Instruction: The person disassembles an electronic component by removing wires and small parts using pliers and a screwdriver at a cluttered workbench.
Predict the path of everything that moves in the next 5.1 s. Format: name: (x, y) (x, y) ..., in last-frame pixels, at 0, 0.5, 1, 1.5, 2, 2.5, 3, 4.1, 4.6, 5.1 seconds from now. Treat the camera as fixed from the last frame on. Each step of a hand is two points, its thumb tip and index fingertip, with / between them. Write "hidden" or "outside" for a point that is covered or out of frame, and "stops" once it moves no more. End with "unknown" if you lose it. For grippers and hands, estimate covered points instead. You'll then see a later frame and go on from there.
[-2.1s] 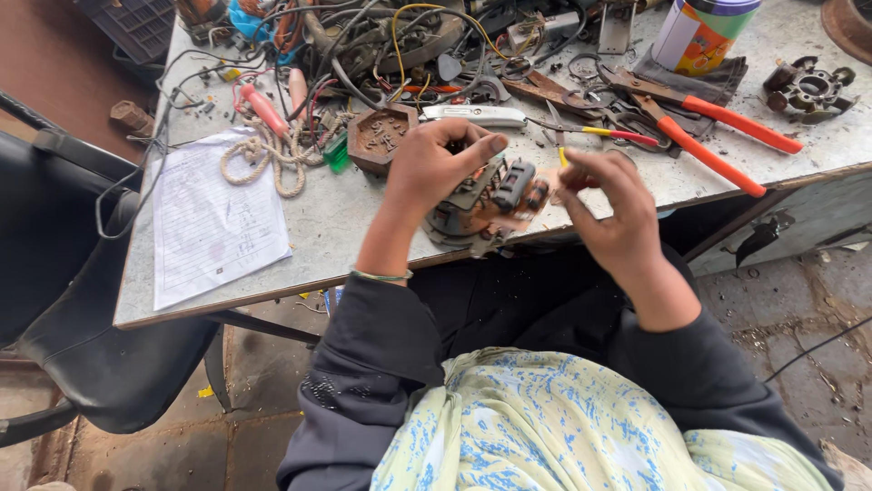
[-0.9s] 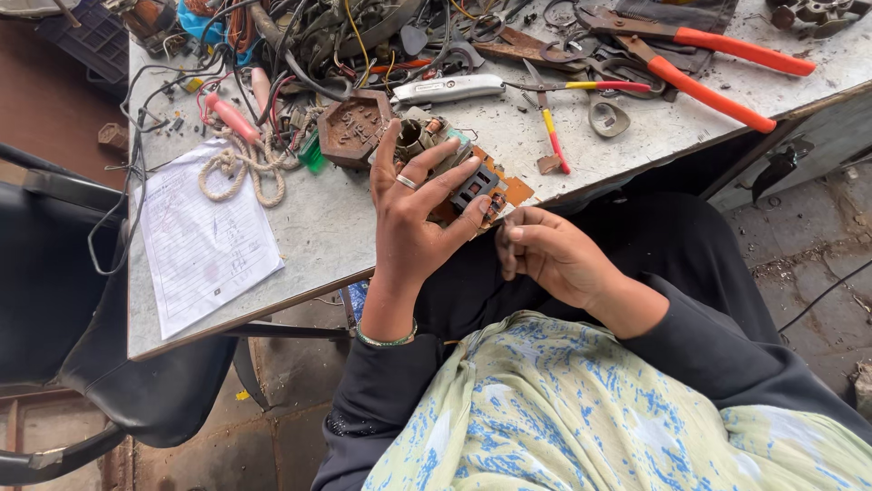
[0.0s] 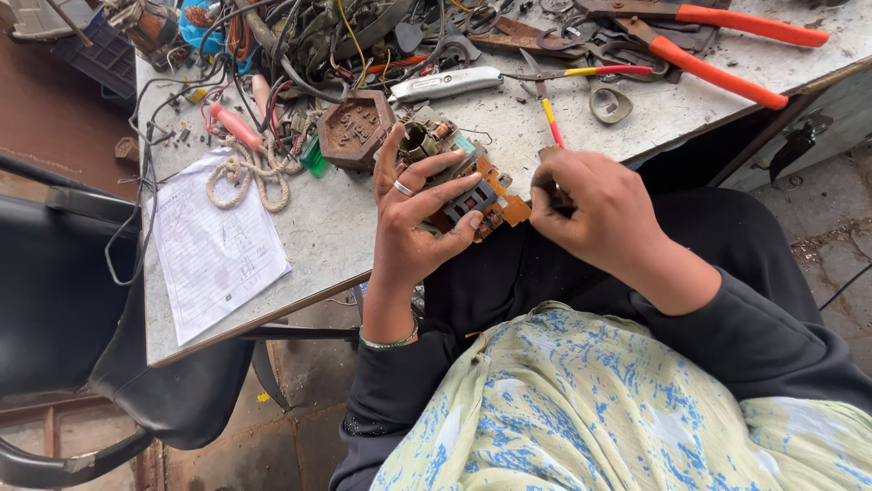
left hand: (473, 217)/(475, 182) (490, 231)/(471, 184) (480, 222)/(468, 187) (471, 207)/(465, 183) (476, 207)/(471, 181) (443, 212)/(427, 181) (474, 281)/(467, 272) (511, 252)/(525, 242) (481, 273)/(482, 249) (482, 263)/(491, 242)
right hand: (538, 198)/(547, 188) (529, 213)/(525, 191) (532, 239)/(532, 217) (531, 196)/(524, 178) (531, 192)/(527, 173) (533, 219)/(528, 179) (535, 207)/(540, 191) (551, 223)/(560, 212) (556, 163)/(586, 59) (573, 147)/(590, 58)

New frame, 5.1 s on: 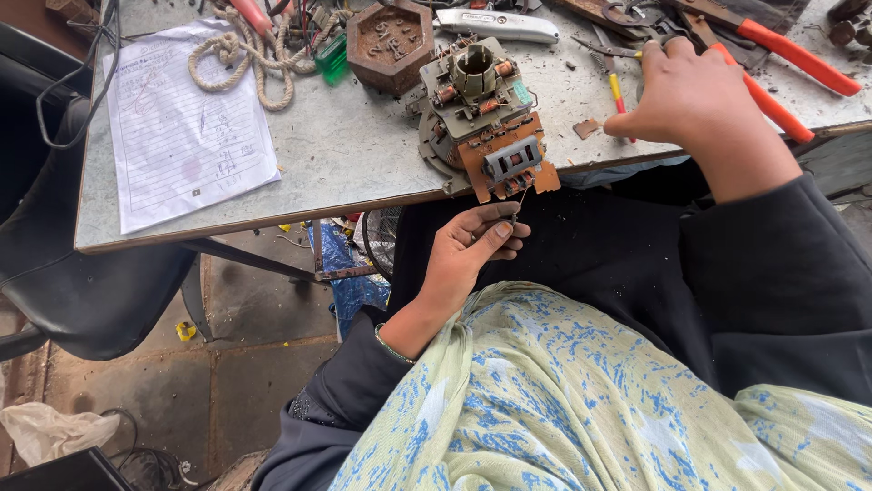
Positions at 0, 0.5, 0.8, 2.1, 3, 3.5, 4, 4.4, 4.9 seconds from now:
small pliers with yellow and red handles: (614, 59) (703, 48) (651, 220) (543, 236) (542, 233) (539, 232) (533, 228) (532, 229) (540, 226)
right hand: (613, 131)/(655, 43) (696, 107)/(720, 39) (646, 259)/(637, 188) (567, 277)/(562, 211) (560, 275)/(543, 246) (553, 267)/(551, 213) (552, 261)/(548, 213) (548, 263)/(549, 211) (557, 257)/(554, 210)

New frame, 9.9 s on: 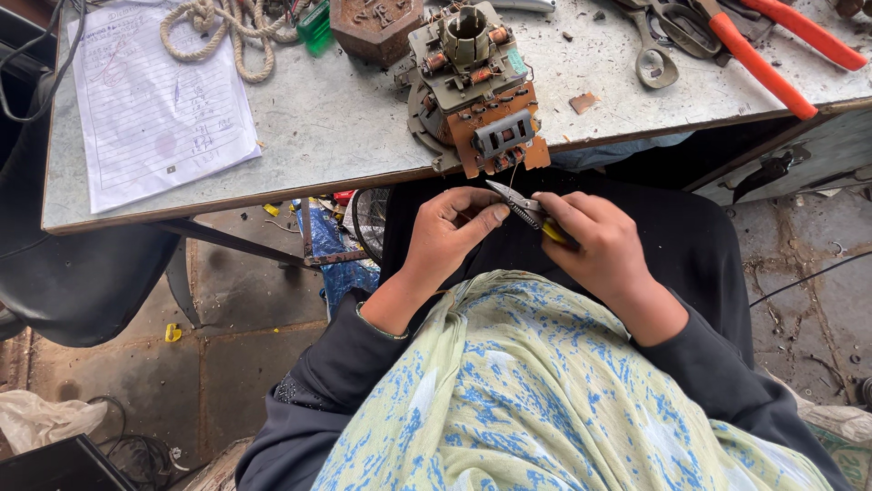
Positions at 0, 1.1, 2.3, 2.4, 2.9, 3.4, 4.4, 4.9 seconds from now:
left hand: (502, 213)/(504, 204) (505, 207)/(511, 182) (496, 214)/(462, 203) (496, 213)/(464, 211) (496, 210)/(466, 203) (495, 204)/(471, 190) (501, 203)/(503, 202) (494, 199)/(497, 187)
right hand: (548, 240)/(538, 198) (556, 236)/(549, 190) (551, 251)/(543, 199) (550, 253)/(541, 201) (549, 250)/(544, 209) (543, 255)/(531, 221) (550, 252)/(548, 211) (546, 254)/(544, 214)

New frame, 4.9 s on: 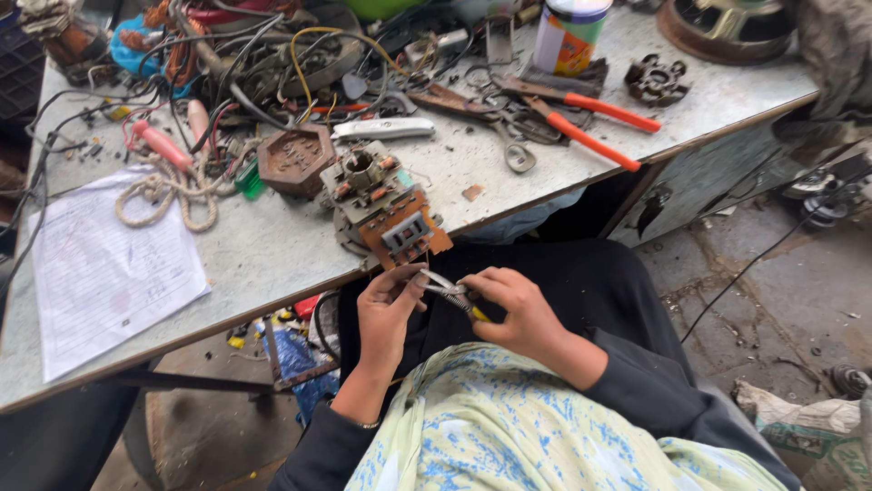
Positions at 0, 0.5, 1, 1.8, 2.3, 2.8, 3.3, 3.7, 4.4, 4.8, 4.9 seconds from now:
left hand: (421, 280)/(423, 269) (426, 279)/(425, 266) (407, 284)/(402, 275) (417, 290)/(415, 280) (429, 293)/(434, 282) (432, 289)/(438, 281) (434, 291)/(438, 281) (436, 288)/(441, 280) (460, 299)/(455, 282) (443, 291)/(444, 267) (436, 286)/(441, 267)

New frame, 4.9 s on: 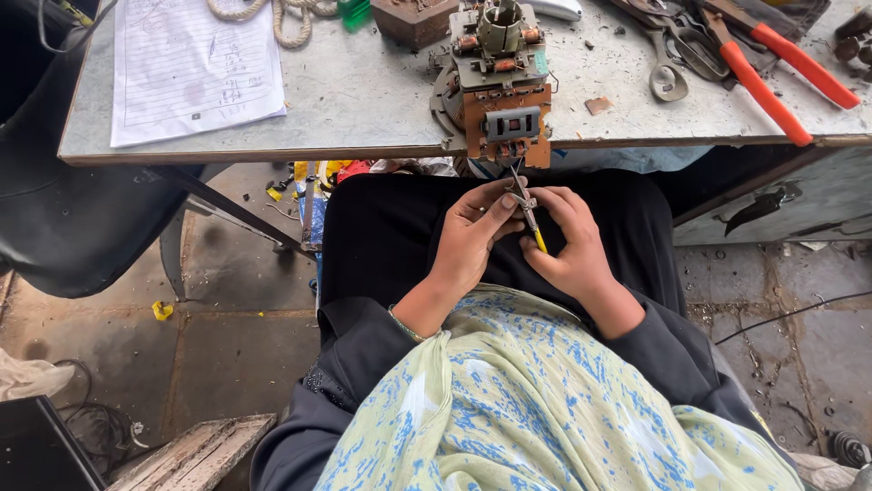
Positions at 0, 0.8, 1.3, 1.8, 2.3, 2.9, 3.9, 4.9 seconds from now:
left hand: (508, 200)/(519, 182) (490, 193)/(500, 187) (489, 186)/(501, 182) (494, 197)/(503, 190) (498, 200)/(501, 191) stops
right hand: (527, 243)/(530, 193) (532, 243)/(536, 196) (540, 237)/(539, 190) (543, 232)/(538, 181) (541, 220)/(532, 179) (534, 235)/(520, 210) (533, 232)/(527, 186) (532, 238)/(519, 215)

